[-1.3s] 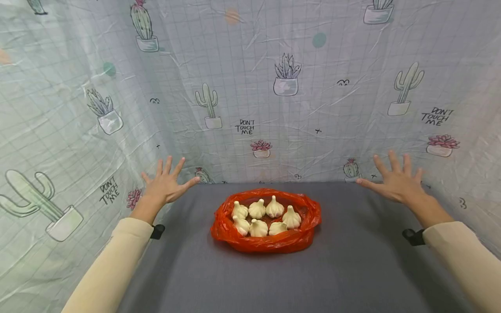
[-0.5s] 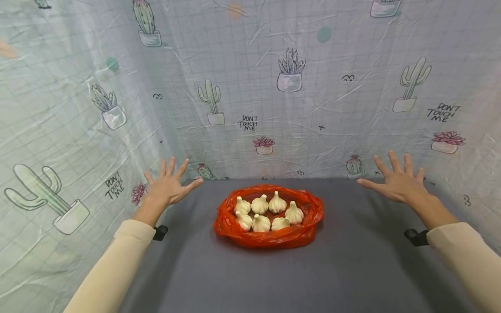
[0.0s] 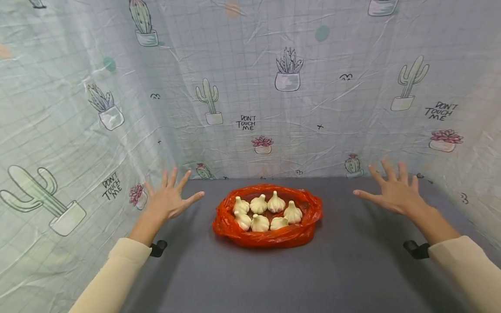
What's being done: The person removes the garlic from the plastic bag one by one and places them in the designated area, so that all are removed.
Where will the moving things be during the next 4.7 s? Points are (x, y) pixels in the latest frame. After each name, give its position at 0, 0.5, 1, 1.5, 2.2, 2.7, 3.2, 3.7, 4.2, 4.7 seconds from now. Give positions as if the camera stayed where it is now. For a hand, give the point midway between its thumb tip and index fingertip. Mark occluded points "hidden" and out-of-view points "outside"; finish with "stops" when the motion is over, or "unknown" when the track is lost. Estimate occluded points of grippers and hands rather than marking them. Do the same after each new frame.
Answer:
right hand: (364, 178) (350, 192) (329, 203) (310, 200) (293, 197) (291, 200) (290, 205) (289, 210) stops

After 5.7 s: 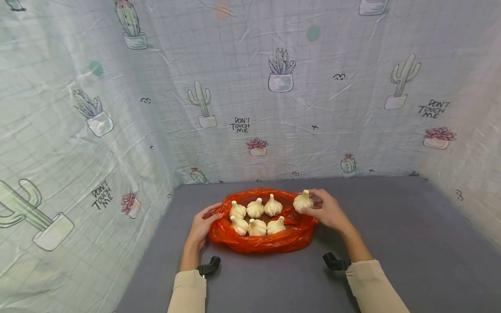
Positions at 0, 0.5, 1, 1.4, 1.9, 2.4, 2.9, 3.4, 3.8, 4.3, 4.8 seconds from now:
white garlic bulb: (303, 203) (312, 199) (324, 195) (329, 194) (332, 199) (331, 202) stops
right hand: (303, 201) (312, 197) (325, 193) (330, 193) (332, 197) (331, 201) (329, 201) (329, 201) (330, 197) (327, 184) (296, 197)

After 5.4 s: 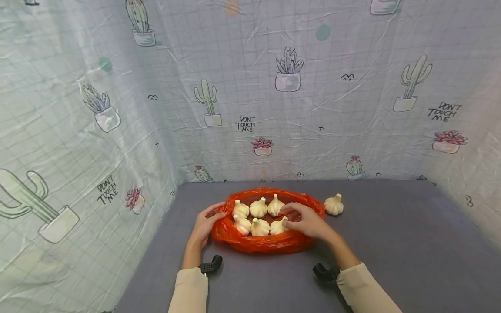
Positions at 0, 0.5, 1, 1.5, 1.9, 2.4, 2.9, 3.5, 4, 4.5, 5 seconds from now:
white garlic bulb: (278, 227) (278, 227) (279, 229) (280, 227) (283, 222) (293, 212) (305, 205) (323, 194) (340, 191) (350, 189) (354, 192)
right hand: (280, 218) (279, 226) (277, 230) (277, 227) (279, 221) (290, 211) (303, 202) (322, 192) (340, 188) (349, 186) (355, 189)

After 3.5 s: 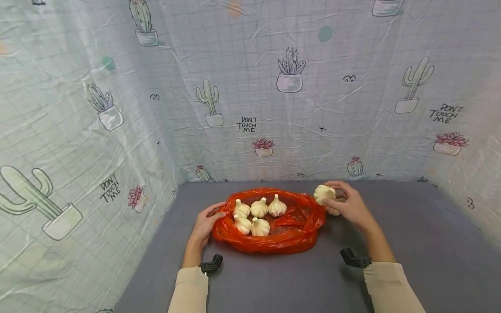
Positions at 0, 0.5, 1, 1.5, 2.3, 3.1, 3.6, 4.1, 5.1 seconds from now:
white garlic bulb: (324, 195) (340, 191) (351, 190) (355, 193) (356, 203) stops
right hand: (323, 192) (341, 188) (350, 187) (355, 190) (355, 198) (353, 203) (353, 203) (356, 201) (316, 190)

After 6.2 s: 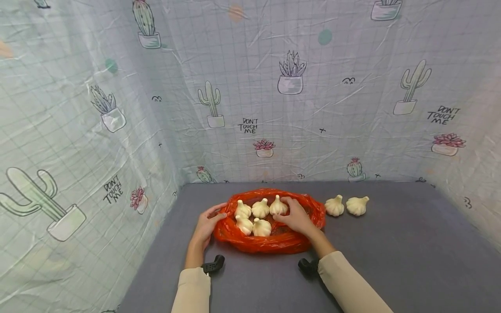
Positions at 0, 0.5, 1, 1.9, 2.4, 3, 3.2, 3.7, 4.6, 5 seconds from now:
white garlic bulb: (278, 208) (278, 209) (279, 211) (298, 210) (311, 203) (332, 194) (338, 191) (358, 187) (385, 190) (384, 197)
right hand: (276, 208) (274, 208) (275, 209) (295, 209) (308, 203) (329, 192) (335, 190) (357, 184) (383, 186) (384, 194)

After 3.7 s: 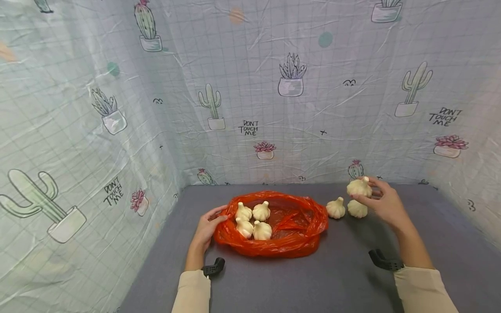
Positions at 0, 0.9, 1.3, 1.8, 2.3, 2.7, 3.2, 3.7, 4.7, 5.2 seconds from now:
white garlic bulb: (359, 189) (386, 193) (386, 200) (383, 207) (381, 209) stops
right hand: (358, 186) (384, 188) (386, 196) (383, 204) (382, 207) (381, 207) (380, 207) (385, 202) (308, 203) (272, 230)

